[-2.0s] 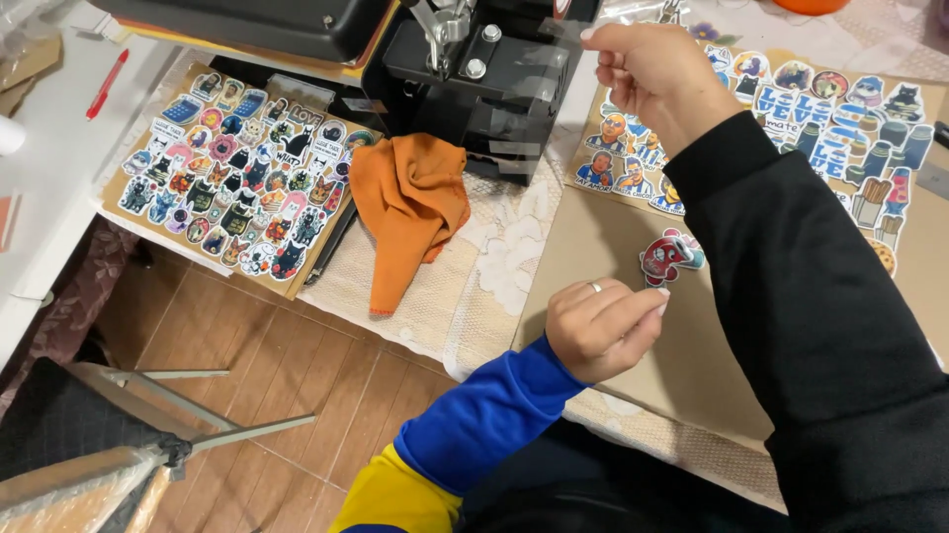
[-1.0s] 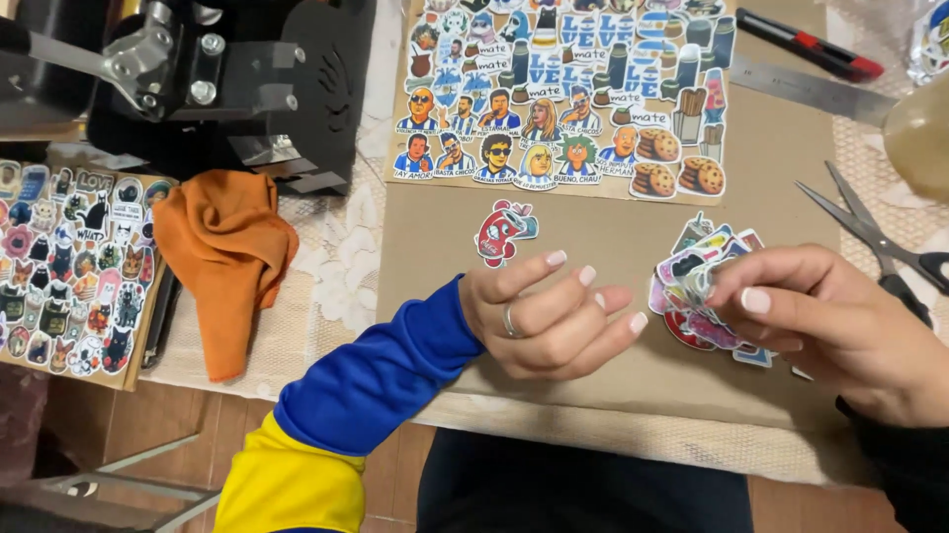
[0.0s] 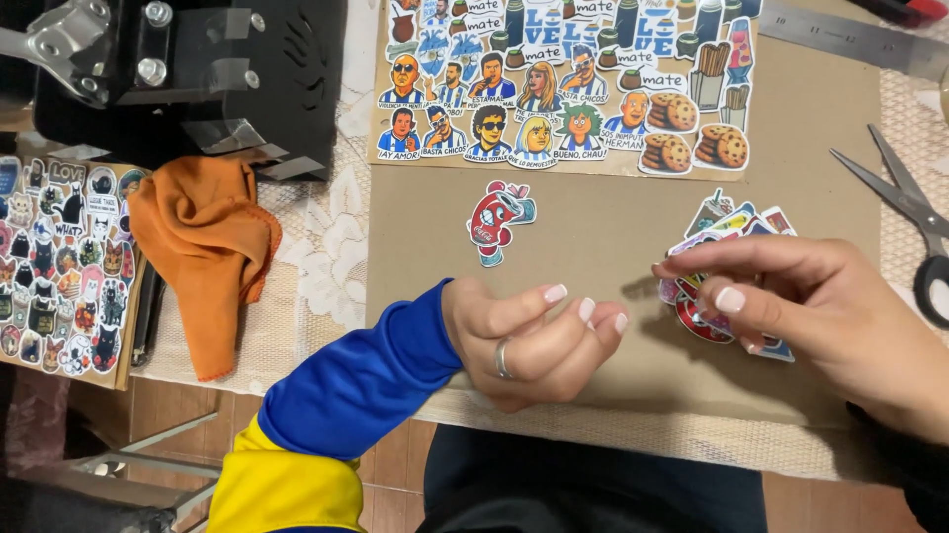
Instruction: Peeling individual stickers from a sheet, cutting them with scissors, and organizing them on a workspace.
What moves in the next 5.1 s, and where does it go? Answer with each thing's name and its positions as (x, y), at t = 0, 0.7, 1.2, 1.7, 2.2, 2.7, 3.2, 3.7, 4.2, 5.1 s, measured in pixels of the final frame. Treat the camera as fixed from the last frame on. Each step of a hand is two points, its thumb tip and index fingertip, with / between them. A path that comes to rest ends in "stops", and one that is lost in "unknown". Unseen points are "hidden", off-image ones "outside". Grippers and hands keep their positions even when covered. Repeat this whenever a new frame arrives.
black-handled scissors: (919, 212) (919, 212) (919, 212) (919, 212) (919, 212) (919, 212) (919, 212) (919, 212) (919, 212) outside
clear tape strip: (647, 281) (662, 314) (650, 298) (637, 287) (643, 297) (643, 293) (650, 290) (641, 275) (641, 248) (652, 296)
left hand: (616, 323)/(620, 326) (636, 340)/(621, 351) (603, 302)/(608, 297) (608, 288)/(623, 221) (613, 302)/(634, 283) (602, 294)/(633, 282) (622, 303)/(640, 278) (617, 287)/(621, 240) (611, 259)/(619, 242) (606, 306)/(633, 273)
right hand: (714, 293)/(672, 270) (688, 318)/(680, 310) (687, 302)/(677, 284) (673, 298)/(673, 289) (678, 310)/(669, 301) (718, 311)/(677, 298) (694, 309)/(682, 288) (680, 282)/(681, 281) (871, 239)/(910, 149) (852, 380)/(914, 294)

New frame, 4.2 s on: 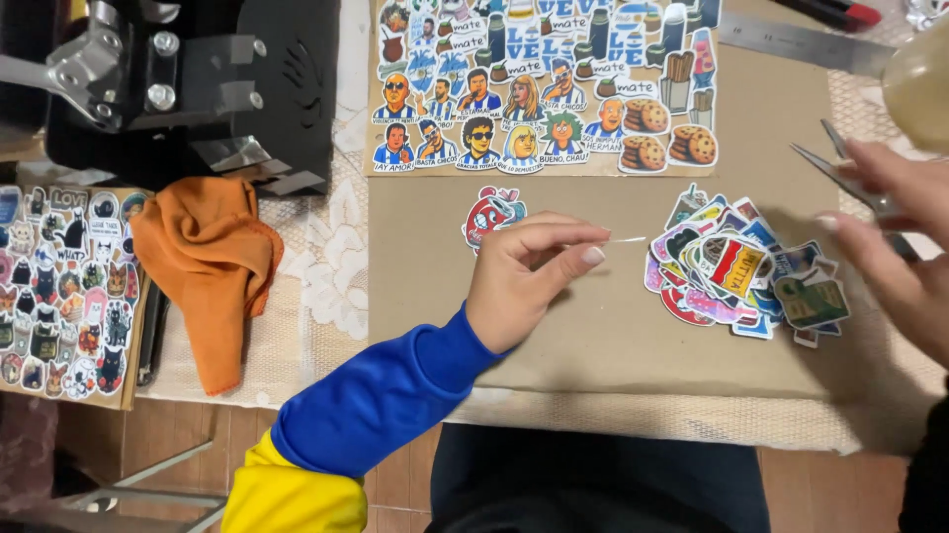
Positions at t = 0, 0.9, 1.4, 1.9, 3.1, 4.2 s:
black-handled scissors: (875, 201) (942, 317) (791, 426) (731, 461) (719, 452) (858, 200)
clear tape strip: (626, 240) (638, 274) (654, 287) (682, 330) (604, 211) (527, 97)
left hand: (599, 251)/(606, 236) (598, 290)/(619, 260) (587, 301)/(639, 281) (647, 350)/(658, 320) (635, 330)/(585, 213) (550, 192)/(513, 110)
right hand: (831, 222)/(856, 140) (827, 353)/(873, 270) (682, 420)/(722, 359) (656, 467)/(683, 423) (705, 532)/(696, 480) (871, 252)/(868, 206)

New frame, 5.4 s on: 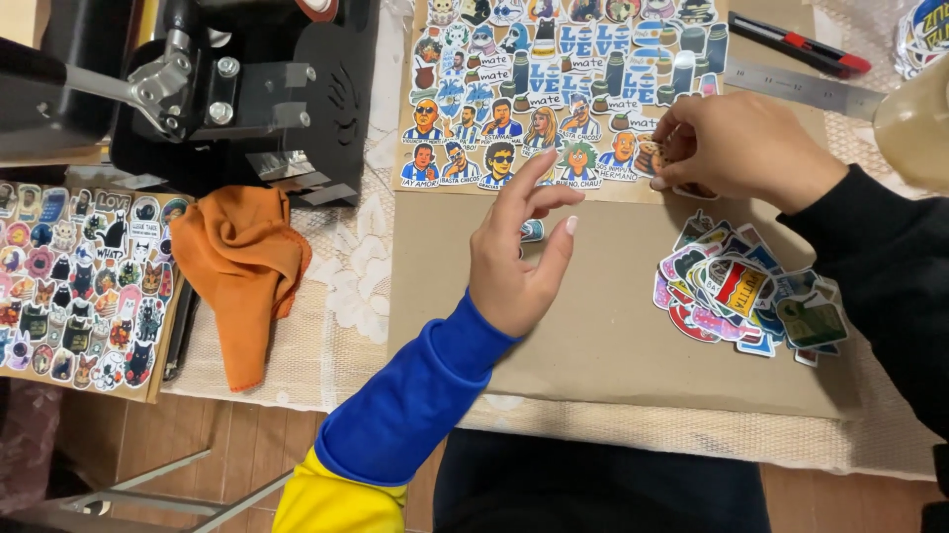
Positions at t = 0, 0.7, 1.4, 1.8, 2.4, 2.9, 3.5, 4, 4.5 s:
cookie sticker: (652, 166) (659, 268) (651, 284) (658, 284) (635, 239) (641, 198) (660, 181) hidden hidden
cookie sticker: (694, 188) (694, 188) (694, 188) (694, 188) (696, 173) (800, 146) (708, 173) (708, 170) (703, 176)
left hand: (566, 221)/(548, 158) (626, 314)/(614, 302) (651, 349)/(657, 335) (608, 327)/(620, 315) (598, 262)/(580, 237) (615, 217)/(573, 127) (671, 165)/(625, 77) (657, 185)/(680, 98) (655, 195)/(709, 128)
right hand: (658, 180)/(667, 145) (747, 326)/(697, 291) (731, 343)/(675, 312) (724, 334)/(678, 312) (697, 195)/(703, 155) (793, 117)/(779, 133) (716, 161)/(718, 178) (711, 161)/(723, 183) (703, 176)/(739, 174)

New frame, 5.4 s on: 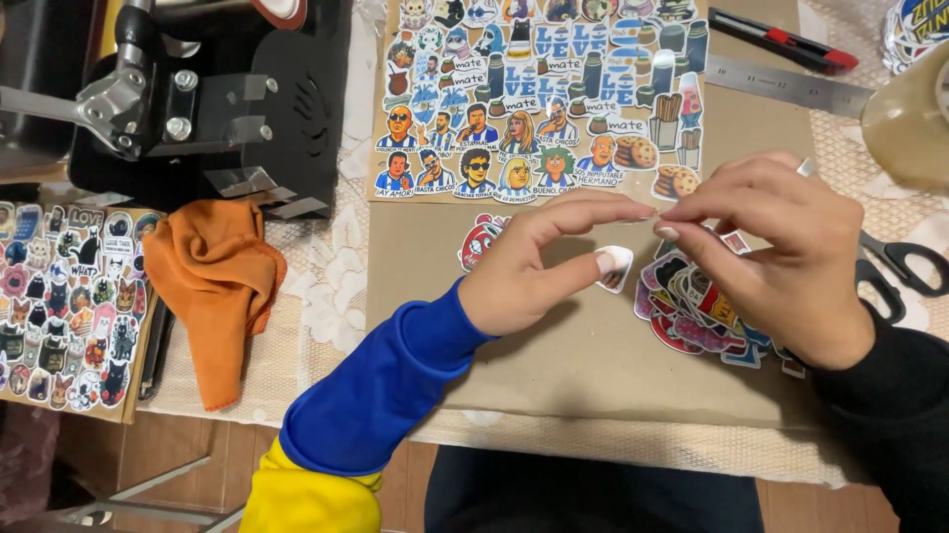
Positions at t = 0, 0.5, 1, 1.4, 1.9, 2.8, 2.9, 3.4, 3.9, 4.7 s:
black-handled scissors: (863, 252) (863, 252) (863, 252) (852, 232) (747, 404) (735, 385) (720, 395) (708, 409) (862, 214) (857, 209)
clear tape strip: (654, 218) (630, 232) (626, 241) (595, 225) (653, 268) (654, 290) hidden hidden hidden hidden
left hand: (621, 257)/(648, 215) (608, 238)/(608, 229) (596, 262)/(605, 244) (575, 241)/(584, 225) (607, 279)/(617, 268) (611, 299)/(629, 283) (572, 293)/(591, 218) (601, 298)/(563, 189) (483, 216)/(444, 147) (479, 216)/(443, 155)
right hand: (657, 219)/(671, 217) (645, 236)/(656, 238) (652, 294)/(646, 229) (893, 286)/(887, 240) (699, 464)/(736, 376) (680, 419)/(712, 393) (690, 455)/(706, 413) (745, 515)/(709, 456) (884, 270)/(876, 212) (624, 282)/(615, 242)

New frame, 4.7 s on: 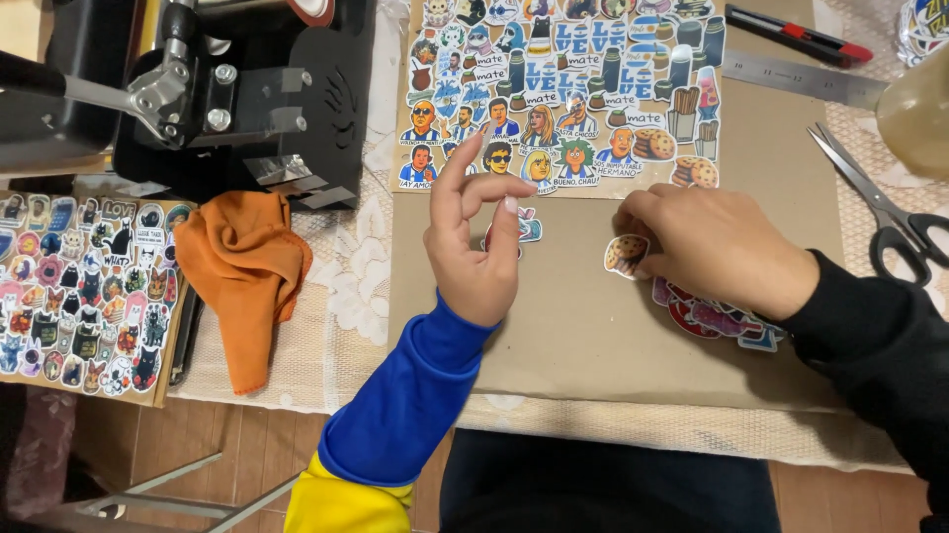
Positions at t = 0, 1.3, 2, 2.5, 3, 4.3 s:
cookie sticker: (627, 255) (670, 317) (638, 313) (656, 171) (655, 175) hidden
left hand: (507, 200)/(475, 142) (627, 395)/(639, 396) (609, 351)/(604, 334) (623, 275)/(579, 194) (654, 271)/(623, 129) (709, 244)/(716, 139)
right hand: (641, 270)/(631, 232) (729, 319)/(674, 318) (721, 353)/(674, 328) (682, 156)/(682, 167) (668, 161)/(668, 176) (772, 117)/(774, 111)

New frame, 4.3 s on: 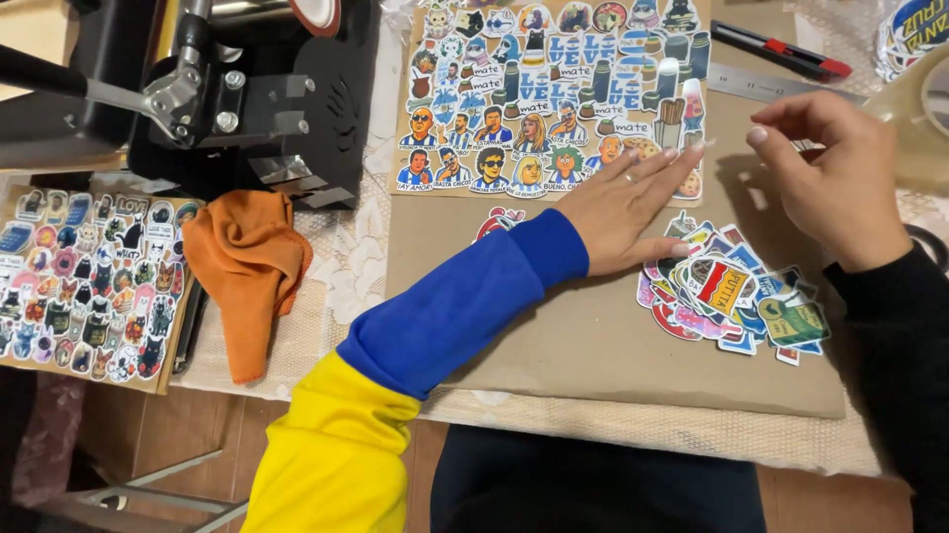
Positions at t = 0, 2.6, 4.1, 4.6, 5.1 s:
cardboard sheet with blue cartoon and mate stickers: (549, 96) (679, 68) (567, 208) (289, 365) (73, 317)
left hand: (694, 250)/(701, 148) (422, 204)/(387, 140) (394, 258)/(297, 172) (113, 430)/outside outside
right hand: (756, 128)/(759, 122) outside unknown

